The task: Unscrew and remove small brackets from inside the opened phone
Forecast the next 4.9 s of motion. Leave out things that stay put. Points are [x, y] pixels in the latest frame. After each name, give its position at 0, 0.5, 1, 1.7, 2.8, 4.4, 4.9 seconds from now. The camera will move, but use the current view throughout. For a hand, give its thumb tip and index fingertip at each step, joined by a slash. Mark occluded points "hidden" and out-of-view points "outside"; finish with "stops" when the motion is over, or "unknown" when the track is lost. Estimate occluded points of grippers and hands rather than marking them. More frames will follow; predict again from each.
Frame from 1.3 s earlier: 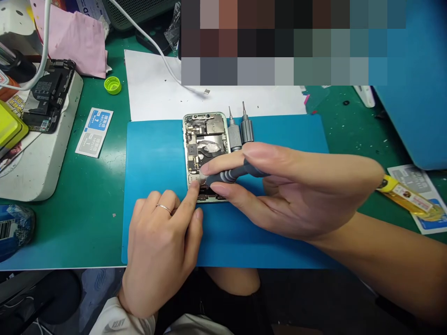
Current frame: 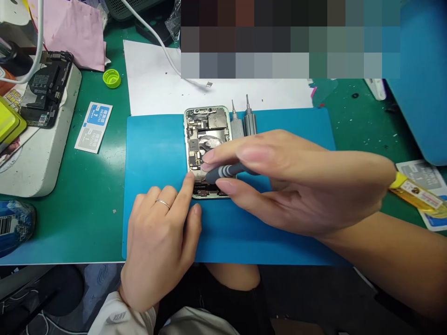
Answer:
dark gray precision screwdriver with silver rings: [229, 170] [230, 177] [215, 178] [221, 175] [224, 170] hidden hidden
left hand: [196, 206]/[194, 179] [194, 206]/[200, 177] [190, 204]/[192, 205] [192, 205]/[194, 208] [196, 204]/[196, 189] [198, 205]/[193, 177] [189, 204]/[194, 187]
right hand: [219, 177]/[214, 167] [223, 187]/[217, 181] [216, 188]/[208, 183] [218, 175]/[213, 176] [219, 171]/[204, 172] unknown

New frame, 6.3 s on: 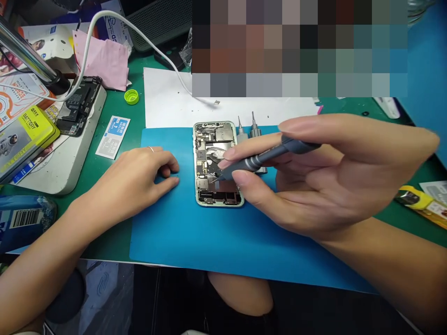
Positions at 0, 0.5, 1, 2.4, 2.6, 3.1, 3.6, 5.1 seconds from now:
dark gray precision screwdriver with silver rings: [258, 160] [246, 165] [240, 165] [242, 162] stops
left hand: [174, 178]/[174, 175] [174, 179]/[177, 173] [172, 172]/[178, 176] [174, 170]/[179, 173] [175, 170]/[179, 172] [174, 169]/[179, 173] [176, 169]/[181, 172] [192, 198]/[202, 204]
right hand: [234, 171]/[252, 137] [227, 174]/[234, 150] [223, 173]/[221, 139] [223, 172]/[228, 126] [223, 172]/[227, 126] [225, 172]/[230, 131] [226, 173]/[238, 129] [221, 178]/[236, 143]

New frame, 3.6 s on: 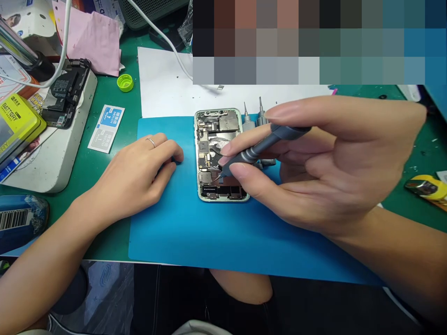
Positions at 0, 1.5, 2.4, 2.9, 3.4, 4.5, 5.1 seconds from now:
small metal bracket: hidden [213, 175] [212, 174] [169, 158] stops
left hand: [175, 162]/[179, 166] [192, 194]/[202, 199] [195, 202]/[212, 197] [171, 157]/[171, 159] [180, 170]/[189, 147] [161, 161]/[170, 157] [163, 159]/[167, 159]
right hand: [230, 164]/[254, 106] [225, 171]/[245, 128] [230, 165]/[246, 124] unknown

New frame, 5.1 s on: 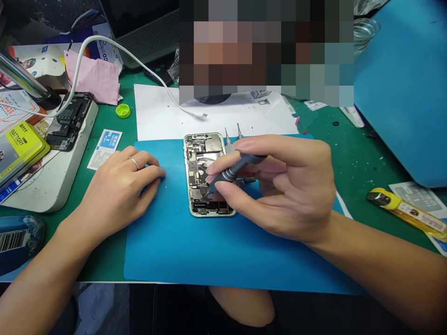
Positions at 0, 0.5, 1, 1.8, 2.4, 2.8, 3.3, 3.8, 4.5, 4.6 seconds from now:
dark gray precision screwdriver with silver rings: [233, 170] [234, 170] [233, 171] [234, 170] [234, 169] [230, 168] [235, 167] [325, 148] [256, 159] [257, 160]
left hand: [159, 178]/[163, 178] [162, 177]/[160, 177] [160, 175]/[158, 174] [161, 175]/[162, 174] [163, 175]/[164, 174] [166, 194]/[180, 195] [173, 211]/[198, 207] stops
right hand: [215, 187]/[235, 145] [214, 191]/[237, 144] [214, 186]/[226, 143] [214, 181]/[226, 135] [214, 182]/[222, 142] [211, 182]/[220, 148] [214, 181]/[222, 141] [298, 147]/[275, 137] [258, 181]/[239, 167] [256, 182]/[238, 168]

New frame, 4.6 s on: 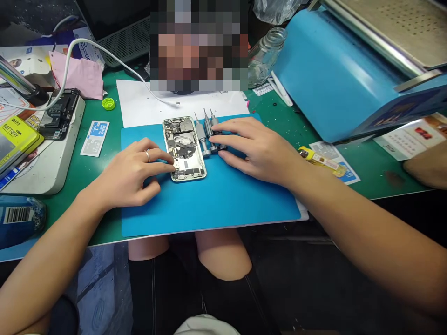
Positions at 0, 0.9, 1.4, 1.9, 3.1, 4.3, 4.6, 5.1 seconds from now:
dark gray precision screwdriver with silver rings: [217, 135] [216, 129] [243, 134] [241, 113] [185, 143] [188, 134] [191, 140] [193, 137]
left hand: [155, 179]/[178, 174] [153, 177]/[179, 164] [153, 167]/[174, 139] [185, 205]/[178, 171] [167, 188]/[174, 164] [179, 186]/[175, 166] stops
right hand: [219, 153]/[205, 144] [219, 152]/[210, 147] [265, 134]/[242, 123] [220, 134]/[245, 73] [183, 161]/[181, 112] [182, 153]/[184, 106] [187, 158]/[190, 109] [186, 156]/[189, 105]

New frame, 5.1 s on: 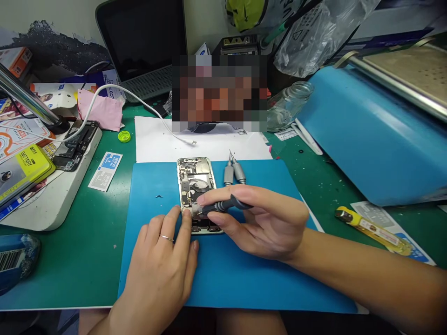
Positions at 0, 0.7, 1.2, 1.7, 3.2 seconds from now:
dark gray precision screwdriver with silver rings: [223, 205] [221, 201] [221, 202] [221, 198] [213, 206]
right hand: [209, 213]/[227, 182] [208, 212]/[232, 184] [207, 212]/[228, 183] [209, 204]/[219, 177] [206, 212]/[214, 185]

